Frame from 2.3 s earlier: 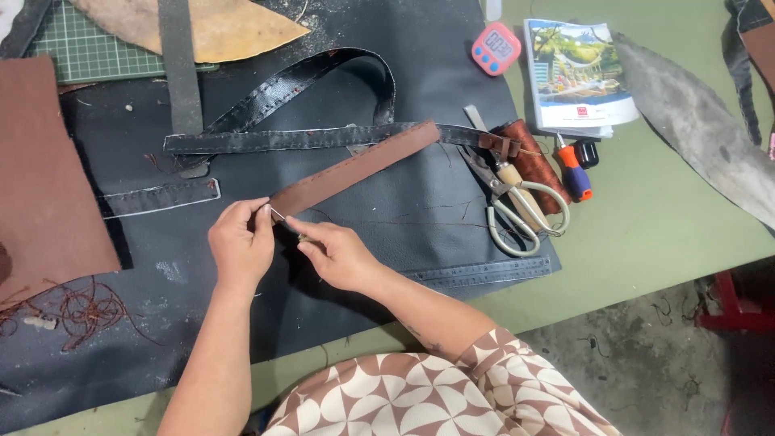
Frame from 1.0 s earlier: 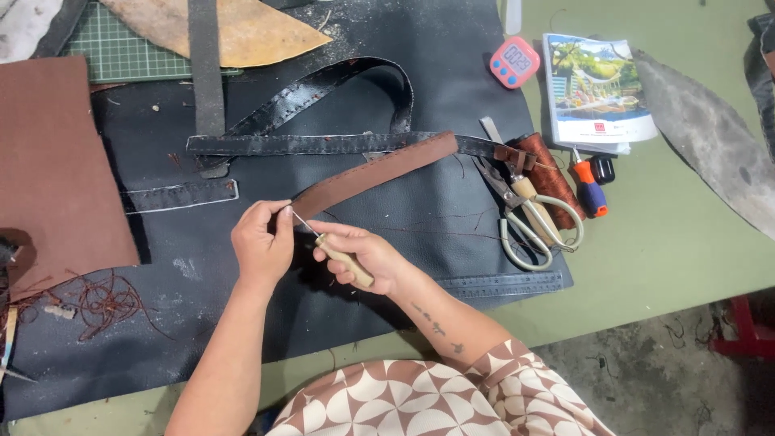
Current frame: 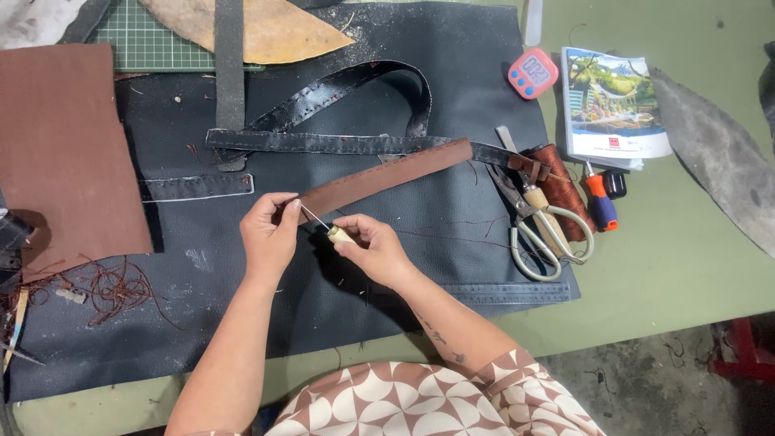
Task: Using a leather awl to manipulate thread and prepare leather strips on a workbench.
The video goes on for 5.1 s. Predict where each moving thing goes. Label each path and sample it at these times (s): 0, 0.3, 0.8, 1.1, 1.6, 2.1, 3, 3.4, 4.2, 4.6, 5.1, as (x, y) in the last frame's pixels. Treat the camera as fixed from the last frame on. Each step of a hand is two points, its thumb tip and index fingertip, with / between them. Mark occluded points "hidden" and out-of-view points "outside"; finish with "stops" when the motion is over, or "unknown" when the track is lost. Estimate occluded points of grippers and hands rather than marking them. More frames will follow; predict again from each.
wooden-handled awl: (337, 234) (340, 233) (341, 236) (350, 251) (349, 254) (350, 253) (331, 231) (334, 235) (344, 246) (337, 247) (335, 245)
left hand: (295, 201)/(297, 197) (296, 202)/(300, 197) (301, 204)/(305, 203) (303, 206)/(307, 207) (306, 208)/(310, 208) (309, 210)/(312, 209) (281, 198)/(287, 192) (287, 201)/(288, 192) (299, 207)/(304, 205) (304, 211)/(309, 209) (304, 212)/(309, 211)

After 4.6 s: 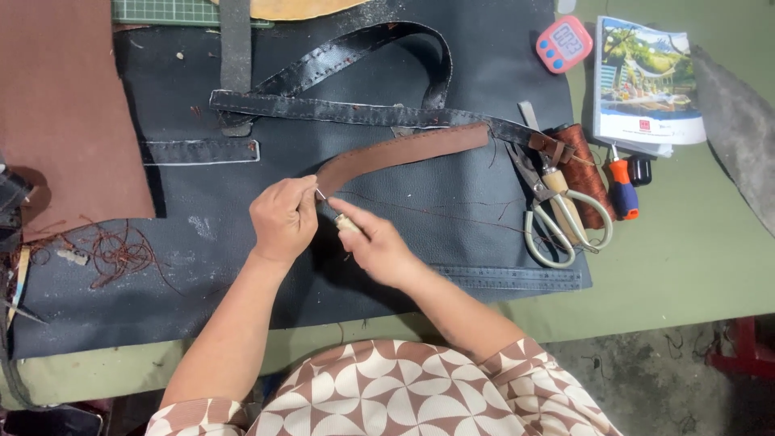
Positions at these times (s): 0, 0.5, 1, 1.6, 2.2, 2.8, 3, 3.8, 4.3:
wooden-handled awl: (344, 223) (342, 221) (341, 218) (340, 224) (340, 224) (344, 219) (354, 207) (342, 216) (334, 218)
left hand: (310, 183)/(316, 181) (310, 184)/(316, 183) (314, 185)/(318, 181) (314, 183)/(319, 182) (313, 187)/(319, 184) (340, 216)/(327, 169) (302, 203)/(306, 190) (312, 191)/(305, 171) (299, 180)/(303, 173)
right hand: (344, 232)/(332, 203) (344, 234)/(333, 203) (342, 231)/(330, 200) (341, 233)/(332, 200) (341, 234)/(334, 202) (344, 228)/(335, 204) (355, 216)/(347, 193) (343, 228)/(339, 196) (337, 232)/(332, 200)

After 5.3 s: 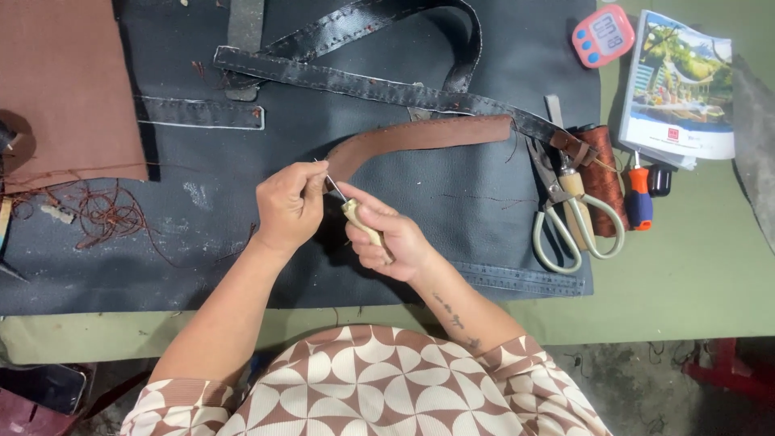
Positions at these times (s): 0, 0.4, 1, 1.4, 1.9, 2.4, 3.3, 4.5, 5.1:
wooden-handled awl: (356, 218) (357, 216) (354, 199) (354, 202) (348, 200) (353, 186) (355, 191) (351, 207) (357, 203)
left hand: (320, 170)/(327, 167) (323, 171)/(330, 169) (335, 177)/(337, 165) (316, 183)/(330, 171) (285, 152)/(290, 156) (333, 170)/(316, 148) (328, 155)/(332, 157) (318, 146)/(321, 149) (309, 142)/(312, 146)
right hand: (359, 207)/(340, 181) (363, 208)/(342, 180) (359, 205)/(345, 176) (356, 212)/(345, 191) (349, 206)/(341, 189) (355, 192)/(352, 176) (351, 199)/(343, 167) (352, 217)/(340, 184) (357, 210)/(346, 188)

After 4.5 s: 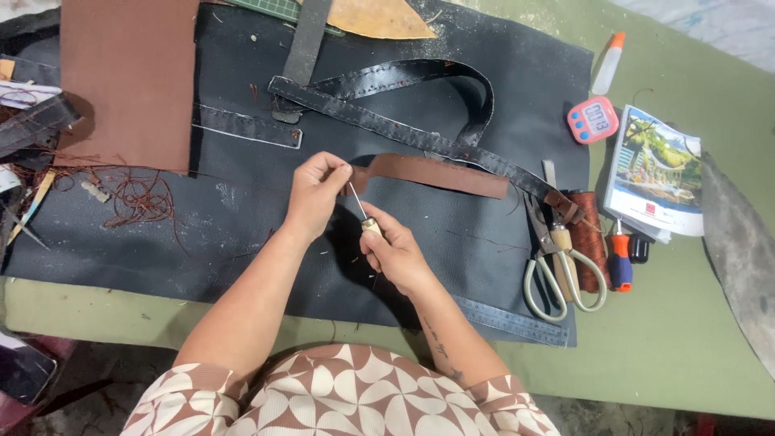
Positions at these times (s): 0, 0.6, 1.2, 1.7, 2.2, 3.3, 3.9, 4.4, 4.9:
wooden-handled awl: (369, 225) (375, 222) (371, 223) (373, 222) (382, 216) (711, 370) (710, 350) (685, 345) (680, 333)
brown leather strip with grey back: (414, 168) (416, 168) (414, 171) (419, 172) (422, 170) (400, 174) (394, 177) (305, 150) (92, 150)
left hand: (350, 167)/(353, 170) (344, 162)/(346, 166) (353, 172)/(355, 176) (352, 174)/(355, 180) (361, 182)/(366, 188) (321, 158)/(325, 166) (317, 160)/(319, 169) (200, 125)/(193, 135) (76, 106)/(97, 106)
right hand: (369, 233)/(363, 204) (374, 228)/(367, 207) (371, 227)/(364, 208) (370, 228)/(365, 208) (381, 219)/(376, 200) (740, 346)/(750, 330) (687, 333)/(713, 317) (660, 341)/(669, 329) (658, 331)/(665, 327)

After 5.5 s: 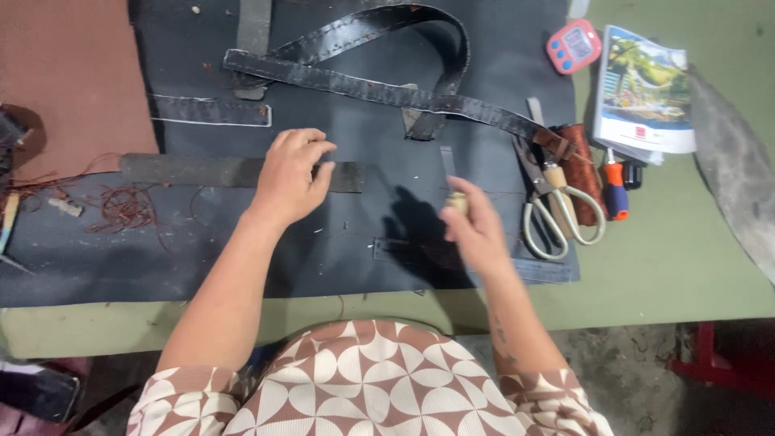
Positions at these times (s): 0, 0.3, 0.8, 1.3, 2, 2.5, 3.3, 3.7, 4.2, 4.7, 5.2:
wooden-handled awl: (455, 200) (388, 203) (382, 204) (381, 203) (381, 205) (381, 203) (369, 186) (366, 179) (376, 187) (367, 175) (362, 177)
brown leather strip with grey back: (240, 172) (235, 170) (237, 176) (241, 181) (241, 181) (241, 182) (244, 190) (246, 188) (246, 186) (245, 198) (246, 202)
left hand: (332, 163)/(334, 151) (351, 177)/(349, 157) (342, 157)/(347, 150) (348, 159)/(354, 151) (348, 164)/(352, 154) (348, 161)/(354, 154) (347, 142)/(348, 144) (346, 137)/(346, 142) (347, 136)/(351, 133) (343, 130)/(351, 122) (333, 123)/(338, 122)
right hand: (449, 210)/(452, 180) (388, 214)/(385, 184) (384, 214)/(379, 188) (383, 212)/(376, 187) (383, 213)/(376, 189) (382, 213)/(376, 188) (369, 193)/(362, 165) (367, 184)/(358, 159) (375, 176)/(362, 154) (363, 184)/(364, 157) (364, 183)/(352, 160)

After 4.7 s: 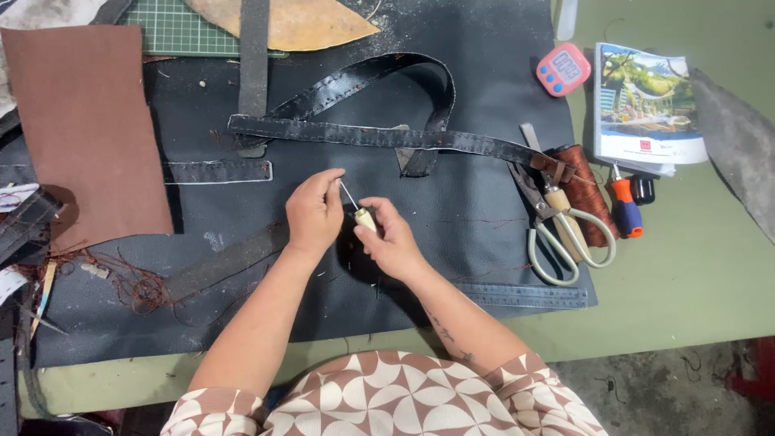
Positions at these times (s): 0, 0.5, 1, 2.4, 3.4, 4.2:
wooden-handled awl: (363, 218) (358, 221) (364, 218) (366, 212) (390, 251) (397, 246)
brown leather strip with grey back: (247, 252) (249, 255) (251, 265) (260, 244) (254, 241) (265, 240)
left hand: (335, 179)/(343, 171) (327, 173)/(331, 171) (334, 181)/(339, 178) (351, 185)/(351, 195) (348, 190)/(351, 207) (359, 195)/(368, 210)
right hand: (359, 227)/(359, 201) (359, 227)/(347, 205) (362, 226)/(357, 197) (367, 216)/(361, 188) (397, 246)/(376, 240) (390, 251)/(396, 229)

